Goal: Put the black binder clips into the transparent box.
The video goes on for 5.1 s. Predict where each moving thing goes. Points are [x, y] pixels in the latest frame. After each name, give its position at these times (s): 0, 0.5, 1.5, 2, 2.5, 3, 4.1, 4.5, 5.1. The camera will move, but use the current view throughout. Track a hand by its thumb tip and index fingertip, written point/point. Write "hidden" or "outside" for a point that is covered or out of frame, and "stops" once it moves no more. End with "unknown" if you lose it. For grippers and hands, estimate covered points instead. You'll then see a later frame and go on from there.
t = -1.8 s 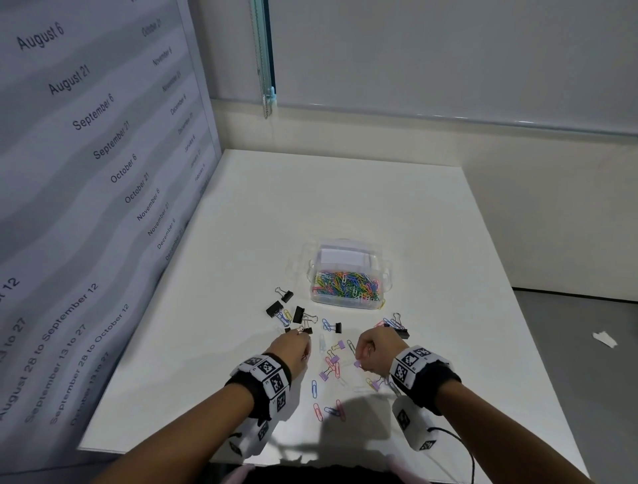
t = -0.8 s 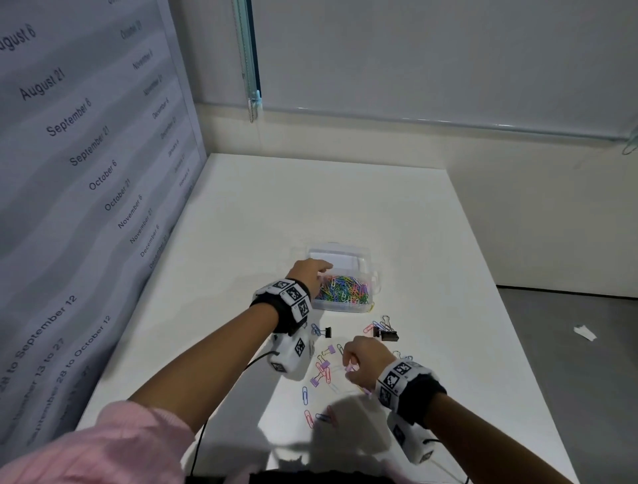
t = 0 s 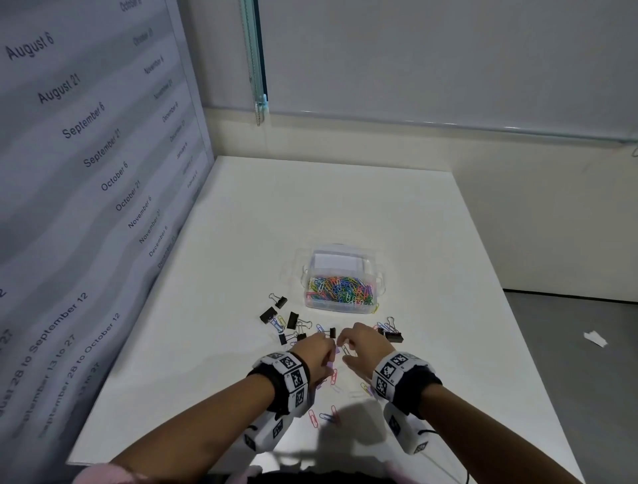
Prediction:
small black binder clip: [332, 333] [332, 333] [332, 333] [352, 333] [343, 336] [334, 339] stops
purple binder clip: [319, 382] [319, 382] [288, 356] [282, 357] [276, 359] [270, 360] stops
bunch of colored paper clips: hidden hidden hidden hidden [329, 374] [330, 406] [343, 380] [348, 371] [354, 284]
left hand: [329, 362]/[329, 357] [295, 363]/[292, 361] [286, 360]/[287, 353] [319, 353]/[323, 325] [321, 396]/[322, 351] [328, 428]/[328, 371] [314, 380]/[323, 375] [307, 367]/[319, 367] [330, 277]/[331, 275]
right hand: [344, 354]/[338, 343] [339, 347]/[337, 343] [330, 338]/[326, 323] [350, 334]/[350, 324] [340, 354]/[332, 348] [334, 407]/[332, 381] [348, 383]/[342, 381] [355, 374]/[351, 374] [356, 289]/[354, 282]

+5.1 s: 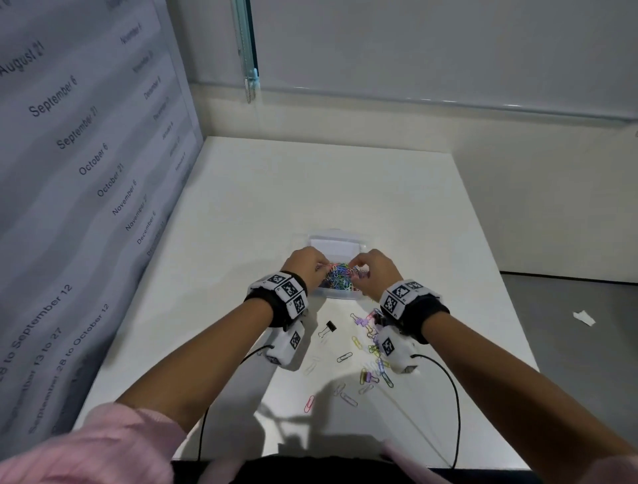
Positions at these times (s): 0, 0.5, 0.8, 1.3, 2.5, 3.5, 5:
red paper clip: [309, 403] [309, 403] [309, 403] [314, 378] [317, 369] [324, 262] hidden
left hand: [326, 264]/[327, 262] [315, 352]/[323, 333] [327, 376]/[329, 347] [317, 386]/[316, 353] [305, 365]/[307, 361] [315, 259]/[320, 255] [341, 362]/[371, 341]
right hand: [353, 276]/[351, 268] [357, 345]/[348, 340] [349, 357]/[339, 350] [346, 353]/[340, 351] [351, 347]/[348, 355] [372, 376]/[368, 369] [385, 358]/[381, 352]

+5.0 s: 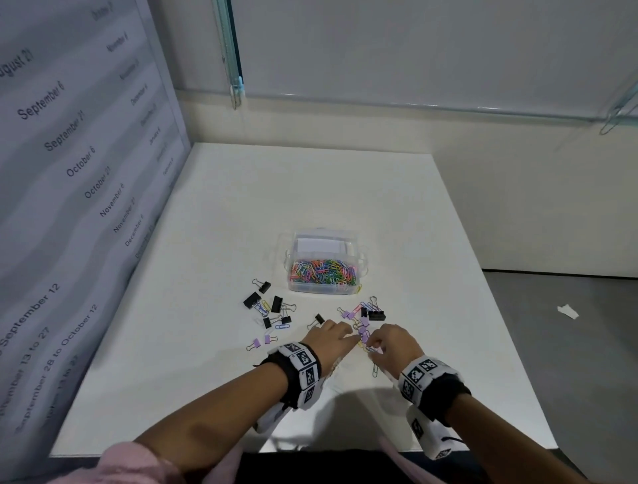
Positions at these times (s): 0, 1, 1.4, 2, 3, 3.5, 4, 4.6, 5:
yellow paper clips: hidden hidden hidden hidden hidden [346, 336] [346, 336] [332, 342] [337, 353]
left hand: [329, 354]/[357, 332] [326, 357]/[349, 334] [325, 356]/[337, 335] [328, 362]/[328, 335] [313, 341]/[319, 342] [316, 268]/[324, 270] [305, 273]/[324, 277] [311, 365]/[316, 334] [318, 392]/[323, 349]
right hand: [371, 348]/[367, 343] [359, 350]/[365, 349] [374, 344]/[373, 336] [337, 359]/[332, 329] [338, 342]/[339, 340] [341, 266]/[339, 264] [351, 313]/[343, 315] [344, 344]/[330, 340] [334, 372]/[330, 348]

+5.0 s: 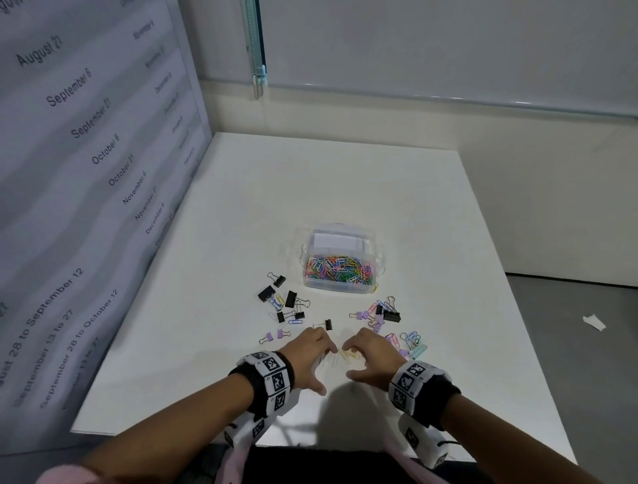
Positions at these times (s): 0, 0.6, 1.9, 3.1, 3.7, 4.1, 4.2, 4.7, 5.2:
small black binder clip: [281, 317] [281, 317] [281, 317] [281, 317] [281, 317] [281, 317] [281, 317] [283, 328] [253, 322]
yellow paper clips: [350, 353] [343, 371] [350, 365] [352, 360] [356, 360] [353, 359] [352, 359] [364, 267] hidden
left hand: [328, 390]/[336, 347] [333, 383]/[332, 355] [323, 360]/[325, 355] [329, 297]/[329, 296] [313, 259]/[328, 255] [277, 297]/[287, 295] [276, 310]/[283, 302] [286, 334]/[290, 321] [259, 321]/[257, 310]
right hand: [346, 372]/[343, 347] [341, 392]/[334, 361] [349, 367]/[345, 364] [353, 365]/[351, 357] [358, 364]/[356, 358] [357, 363]/[356, 356] [359, 361]/[357, 355] [363, 277]/[364, 267] [303, 319]/[300, 311]

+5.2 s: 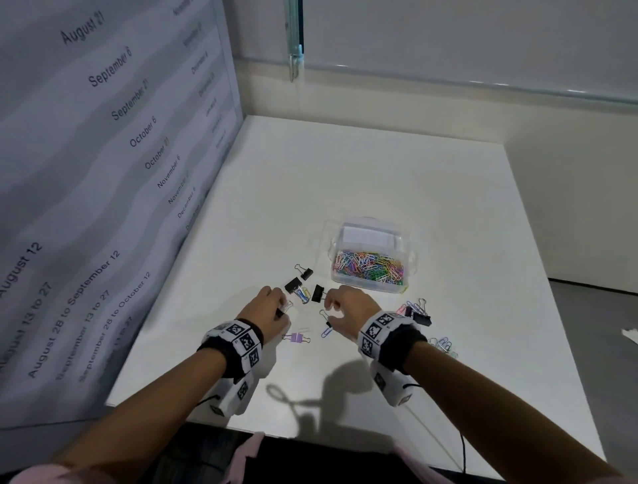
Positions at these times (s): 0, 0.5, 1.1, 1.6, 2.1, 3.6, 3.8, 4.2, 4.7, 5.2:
medium black binder clip: [318, 293] [318, 293] [330, 294] [334, 295] stops
large black binder clip: [292, 285] [294, 287] [281, 290] [265, 285] stops
small black binder clip: [329, 322] hidden hidden hidden hidden [363, 314] stops
mint green binder clip: hidden hidden hidden [441, 356] [441, 356] [441, 356] [441, 356] [441, 356] [441, 356] [429, 366]
left hand: [285, 313]/[284, 302] [291, 290]/[300, 281] [280, 294]/[285, 274] [300, 301]/[306, 298] [299, 307]/[300, 302] [332, 282]/[331, 280] [358, 257]/[355, 255] [385, 291]/[392, 280] [388, 340]/[401, 325] [395, 362]/[404, 353]
right hand: [331, 316]/[327, 307] [353, 313]/[346, 302] [339, 305]/[326, 293] [328, 332]/[326, 326] [315, 316]/[313, 318] [429, 300]/[429, 298] [447, 333]/[444, 328] [425, 346]/[420, 333] [419, 363]/[417, 338] [426, 354]/[423, 352]

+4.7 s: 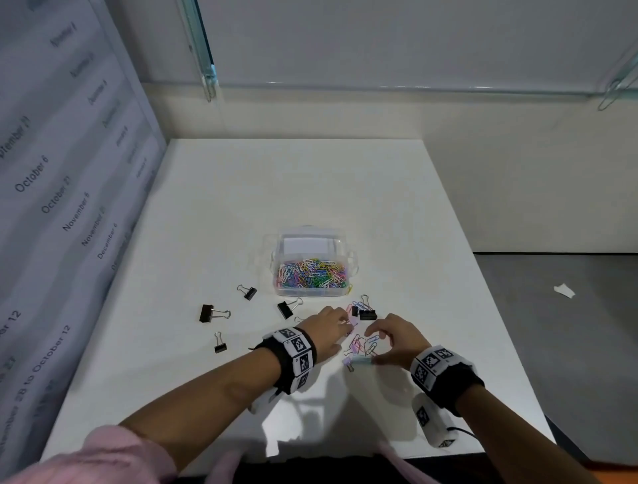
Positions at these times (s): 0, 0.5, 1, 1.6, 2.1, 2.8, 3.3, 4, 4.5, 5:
mint green binder clip: [363, 360] [356, 365] [310, 350] hidden hidden hidden hidden hidden hidden hidden
left hand: [338, 344]/[349, 326] [347, 364]/[356, 353] [307, 348]/[311, 333] [331, 336]/[330, 325] [338, 321]/[337, 316] [331, 317]/[335, 305] [335, 321]/[336, 319] [333, 318]/[334, 315] [325, 327]/[330, 315] [321, 330]/[316, 326]
right hand: [370, 360]/[365, 336] [375, 350]/[373, 349] [370, 329]/[368, 321] [372, 302]/[362, 305] [370, 338]/[369, 339] [372, 302]/[361, 305] [393, 318]/[380, 318] [367, 336]/[363, 338] [348, 344]/[347, 342] [352, 343]/[350, 340]

